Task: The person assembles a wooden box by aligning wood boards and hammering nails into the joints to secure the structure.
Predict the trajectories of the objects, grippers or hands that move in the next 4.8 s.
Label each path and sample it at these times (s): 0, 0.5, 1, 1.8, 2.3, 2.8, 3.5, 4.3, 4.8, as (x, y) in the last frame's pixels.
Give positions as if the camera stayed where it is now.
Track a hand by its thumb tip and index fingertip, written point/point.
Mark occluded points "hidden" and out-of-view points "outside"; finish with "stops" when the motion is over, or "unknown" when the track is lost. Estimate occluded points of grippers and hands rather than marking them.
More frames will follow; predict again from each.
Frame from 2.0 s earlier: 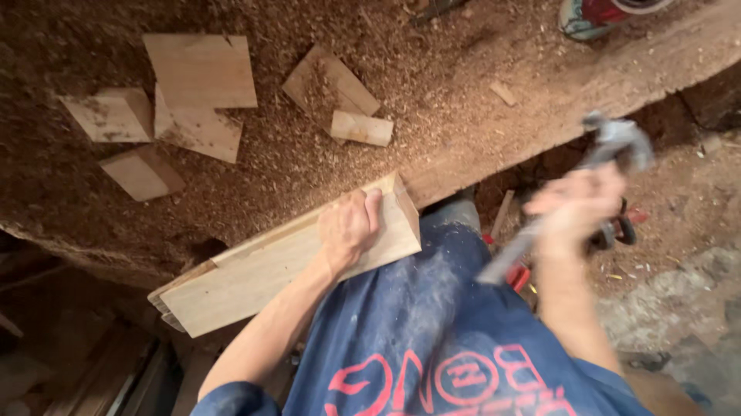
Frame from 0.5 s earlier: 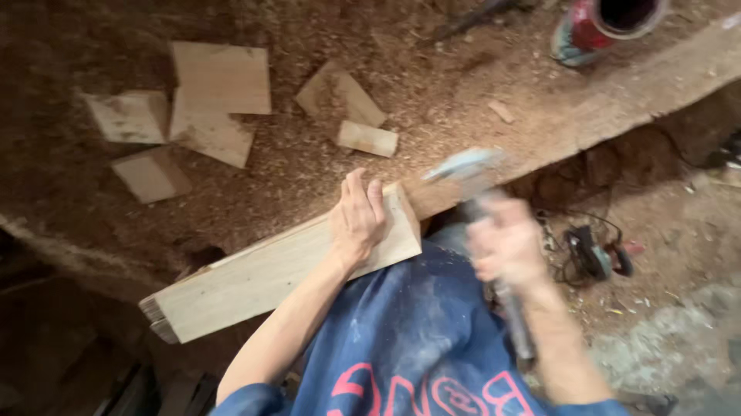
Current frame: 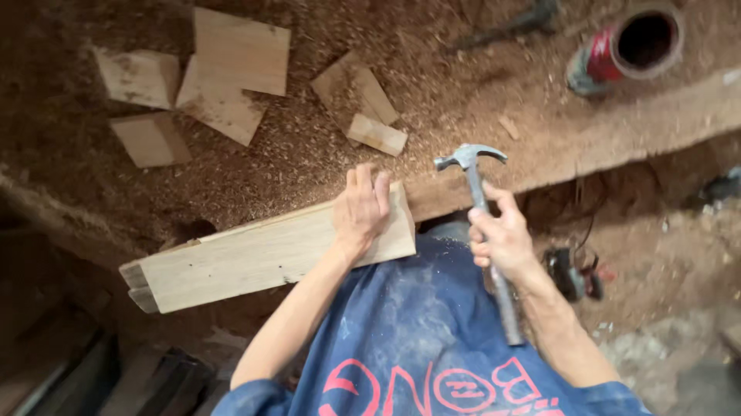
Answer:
long open wooden box frame: (278, 252) (298, 221) (293, 208) (290, 232) (294, 235) (287, 230) (273, 213) (267, 219) (288, 214)
claw hammer: (486, 231) (564, 125) (531, 160) (497, 124) (497, 124) (497, 124) (497, 124) (498, 109) (486, 117)
small metal nail: hidden hidden hidden hidden hidden hidden (462, 169) (379, 163) (388, 162)
left hand: (379, 175)/(367, 165) (405, 177)/(386, 200) (412, 175)/(393, 199) (332, 208)/(343, 214) (330, 211)/(342, 214) (361, 205)/(349, 222) (462, 173)/(459, 161) (388, 162)/(385, 159) (398, 161)/(393, 159)
right hand: (473, 212)/(479, 186) (537, 114)/(521, 99) (499, 159)/(486, 147) (610, 109)/(628, 105) (552, 144)/(563, 140) (623, 129)/(627, 124) (473, 167)/(476, 173) (486, 117)/(488, 100) (457, 130)/(451, 119)

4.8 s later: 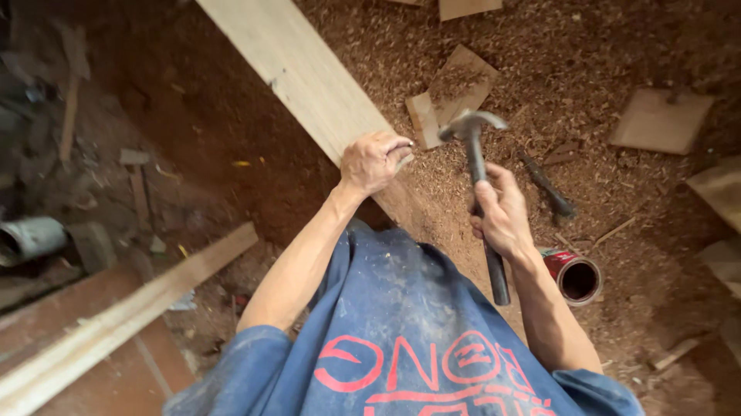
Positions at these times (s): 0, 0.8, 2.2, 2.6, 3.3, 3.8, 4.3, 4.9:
long open wooden box frame: (303, 72) (297, 89) (295, 86) (293, 78) (291, 66) (299, 106) (282, 108) (293, 107)
claw hammer: (483, 199) (504, 199) (523, 185) (494, 186) (433, 205) (482, 236) (434, 219) (452, 216)
small metal nail: (410, 146) (411, 159) (399, 164) (399, 164) hidden hidden hidden hidden
left hand: (411, 153)/(408, 148) (407, 156)/(409, 150) (377, 130)/(364, 92) (376, 126)/(363, 89) (351, 116)/(312, 95) (300, 177)/(330, 173) (296, 179)/(320, 181) (276, 130)/(257, 119)
right hand: (477, 187)/(476, 176) (502, 194)/(507, 175) (519, 196)/(520, 181) (496, 193)/(485, 203) (436, 216)/(442, 210) (480, 235)/(474, 243) (444, 212)/(432, 211) (463, 213)/(472, 205)

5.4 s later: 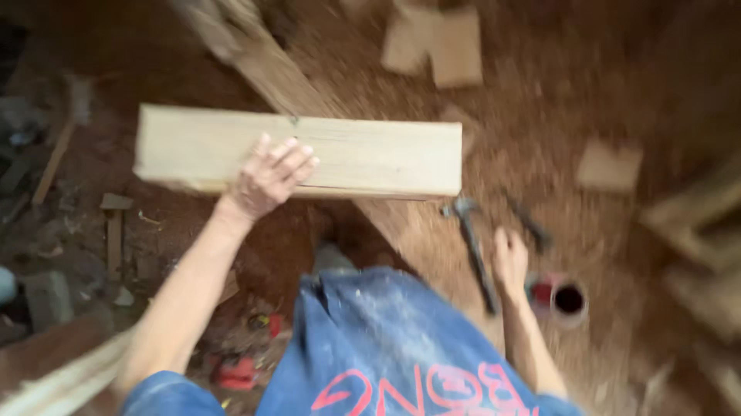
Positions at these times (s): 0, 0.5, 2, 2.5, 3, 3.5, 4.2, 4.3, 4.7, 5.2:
long open wooden box frame: (299, 153) (351, 167) (293, 129) (294, 129) (300, 135) (300, 135) (297, 138) (295, 142) (289, 141) (296, 144)
claw hammer: (475, 252) (475, 252) (475, 252) (475, 252) (475, 252) (475, 252) (456, 262) (458, 259) (452, 256) (443, 243)
small metal nail: hidden hidden hidden hidden hidden (398, 265) (295, 204) (295, 196) stops
left hand: (297, 171)/(311, 157) (344, 171)/(371, 179) (323, 192)/(317, 192) (326, 193)/(323, 192) (307, 221)/(310, 220) (395, 269)/(398, 261) (299, 205)/(306, 207) (299, 194)/(305, 195) (300, 191)/(298, 187) (302, 194)/(301, 193)
right hand: (498, 231)/(496, 230) (442, 243)/(440, 242) (525, 309)/(524, 307) (529, 315)/(535, 314) (551, 302)/(552, 296) (401, 263)/(398, 266) (454, 257)/(464, 249) (453, 254)/(461, 249) (449, 243)/(445, 227) (429, 245)/(423, 231)

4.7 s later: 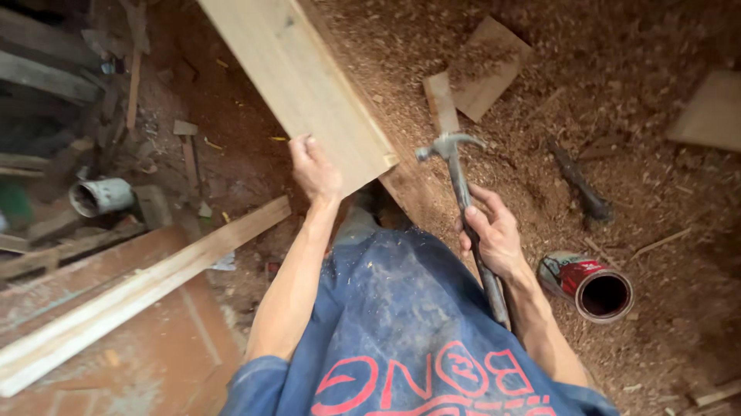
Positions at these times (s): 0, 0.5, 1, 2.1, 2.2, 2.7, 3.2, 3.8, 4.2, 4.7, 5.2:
long open wooden box frame: (295, 81) (303, 85) (311, 93) stops
claw hammer: (472, 225) (455, 218) (599, 165) (480, 198) (481, 197) (486, 203) (509, 266) stops
small metal nail: (308, 138) (307, 140) (316, 137) (335, 174) (333, 171) (334, 177) hidden hidden hidden hidden hidden
left hand: (310, 140)/(310, 134) (312, 144)/(313, 141) (321, 138)/(319, 133) (337, 177)/(330, 174) (335, 175)/(329, 171) (336, 178)/(331, 176) (373, 190)/(373, 188) (470, 246)/(474, 232) (455, 276)/(443, 251) (439, 306)/(433, 292) (451, 329)/(453, 319)
right hand: (474, 205)/(473, 184) (450, 207)/(446, 189) (593, 145)/(604, 126) (469, 203)/(477, 189) (470, 205)/(480, 190) (471, 212)/(485, 197) (422, 210)/(428, 207) (478, 282)/(489, 273) (488, 272)/(498, 252) (469, 320)/(471, 308) (476, 379)/(474, 363)

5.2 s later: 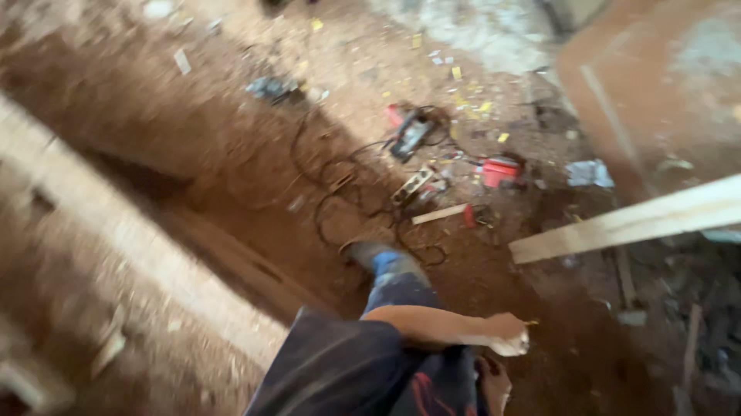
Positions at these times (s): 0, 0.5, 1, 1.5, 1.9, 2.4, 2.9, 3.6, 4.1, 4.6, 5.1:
claw hammer: outside outside outside outside outside outside outside outside outside (519, 408) (532, 408)
small metal nail: hidden hidden hidden (706, 399) outside outside outside hidden hidden hidden hidden
left hand: (529, 351)/(526, 349) (485, 263)/(490, 257) (516, 241)/(512, 241) (702, 393)/(702, 396) outside outside outside outside outside outside outside
right hand: (480, 338)/(483, 337) (499, 306)/(502, 302) outside outside outside outside outside (554, 413)/(552, 414) outside (532, 412)/outside outside

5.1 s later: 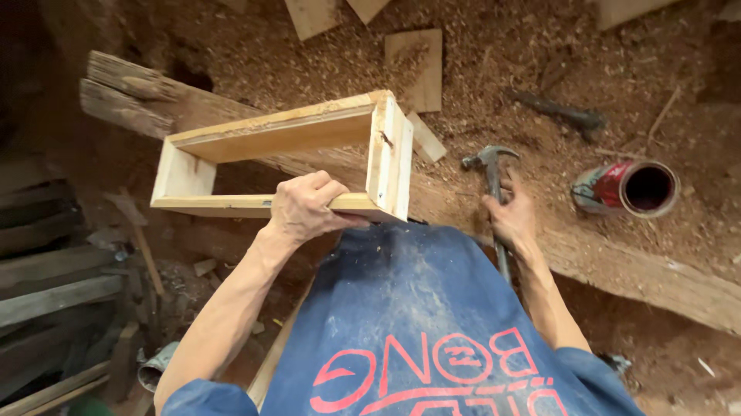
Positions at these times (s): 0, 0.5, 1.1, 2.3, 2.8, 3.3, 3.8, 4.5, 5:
long open wooden box frame: (287, 159) (303, 174) (299, 181) (293, 180) (296, 183) (297, 183) (301, 186) (300, 174) (292, 167)
claw hammer: (497, 208) (468, 209) (463, 248) (478, 250) (483, 257) (490, 260) (483, 261) (473, 246) (480, 252)
left hand: (365, 221)/(341, 199) (393, 209)/(381, 201) (383, 209)/(389, 198) (383, 209)/(386, 201) (386, 210)/(388, 203) (386, 211)/(388, 201) (389, 214)/(387, 204) (387, 215)/(388, 196) (391, 216)/(375, 194)
right hand: (485, 197)/(501, 179) (459, 212)/(463, 186) (455, 247)/(466, 224) (464, 246)/(475, 228) (474, 256)/(484, 238) (473, 254)/(489, 235) (469, 257)/(482, 235) (461, 249)/(469, 232) (472, 242)/(482, 226)

